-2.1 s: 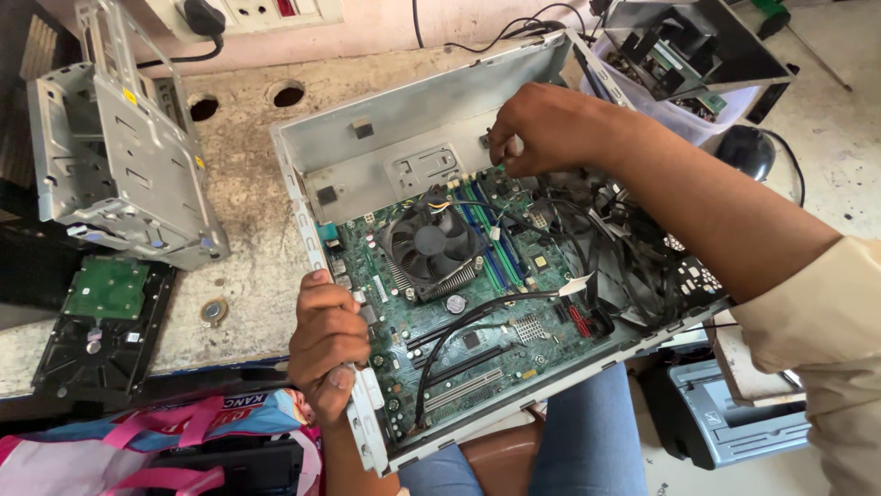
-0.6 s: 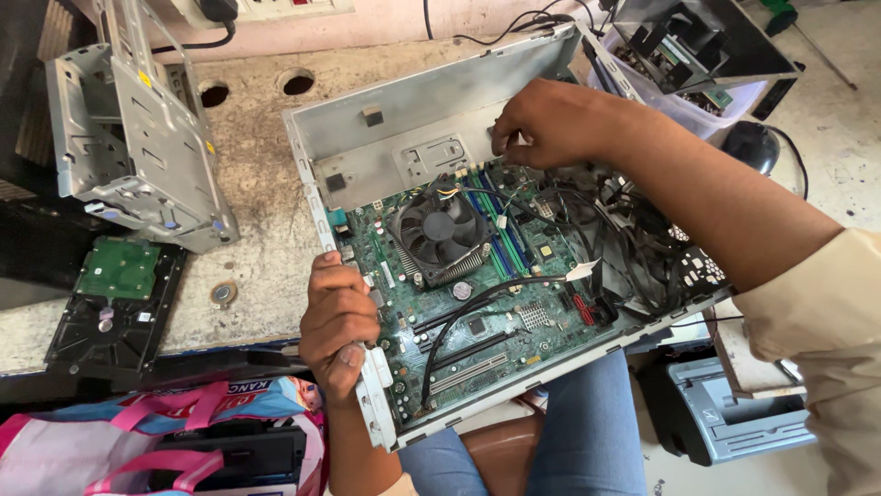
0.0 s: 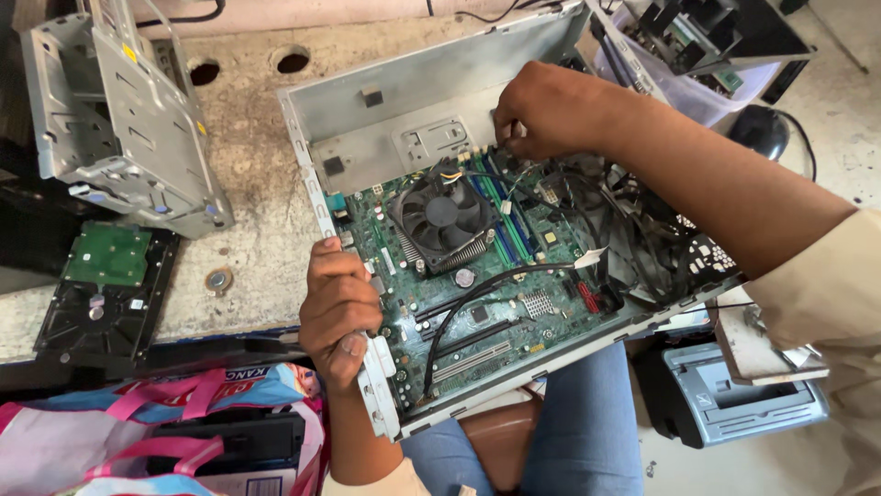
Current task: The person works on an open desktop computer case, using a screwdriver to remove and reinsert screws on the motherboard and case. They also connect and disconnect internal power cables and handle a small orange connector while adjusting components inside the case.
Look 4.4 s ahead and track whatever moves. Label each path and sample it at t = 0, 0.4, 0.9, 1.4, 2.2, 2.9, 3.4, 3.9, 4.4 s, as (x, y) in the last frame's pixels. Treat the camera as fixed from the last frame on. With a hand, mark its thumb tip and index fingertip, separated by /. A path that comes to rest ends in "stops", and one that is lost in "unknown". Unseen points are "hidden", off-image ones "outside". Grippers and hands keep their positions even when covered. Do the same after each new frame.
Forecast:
right hand: (515, 143)/(505, 138) (514, 143)/(509, 132) (499, 131)/(498, 123) (505, 116)/(501, 103) (559, 204)/(546, 188) (555, 201)/(540, 185) (554, 209)/(529, 190) (551, 208)/(531, 192) (551, 202)/(541, 189)

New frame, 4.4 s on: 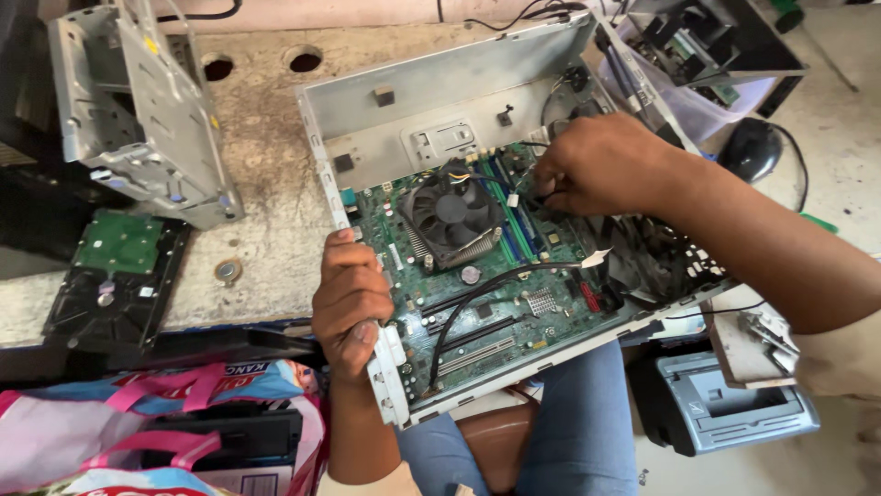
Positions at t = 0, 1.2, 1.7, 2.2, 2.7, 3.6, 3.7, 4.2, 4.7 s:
black power cable with yellow wires: (491, 179) (509, 201) (503, 169) (509, 199) (509, 199) (491, 203) (490, 203) (520, 193) (514, 107)
right hand: (556, 202)/(546, 190) (550, 197)/(567, 174) (563, 204)/(545, 179) outside/(642, 13) (567, 314)/(544, 269) (514, 217)/(488, 194) (512, 208)/(485, 192) (526, 216)/(506, 207) (516, 116)/(502, 139)

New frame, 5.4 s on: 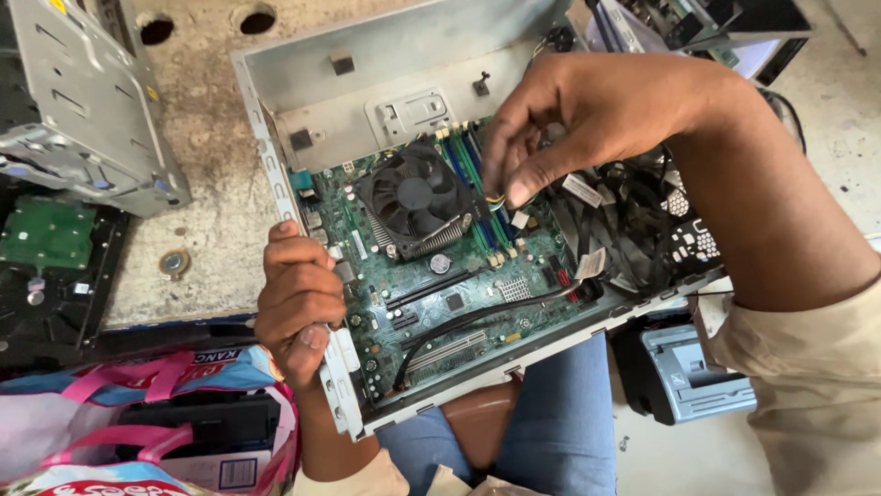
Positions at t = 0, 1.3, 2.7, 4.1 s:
open desktop computer case: (476, 207) (463, 220) (482, 214) (456, 203)
left hand: (327, 336)/(341, 315) (341, 345)/(358, 329) (350, 340)/(366, 319) (372, 310)/(377, 317)
right hand: (515, 200)/(489, 189) (539, 333)/(541, 323) (500, 249)/(509, 252) (556, 314)/(551, 299)

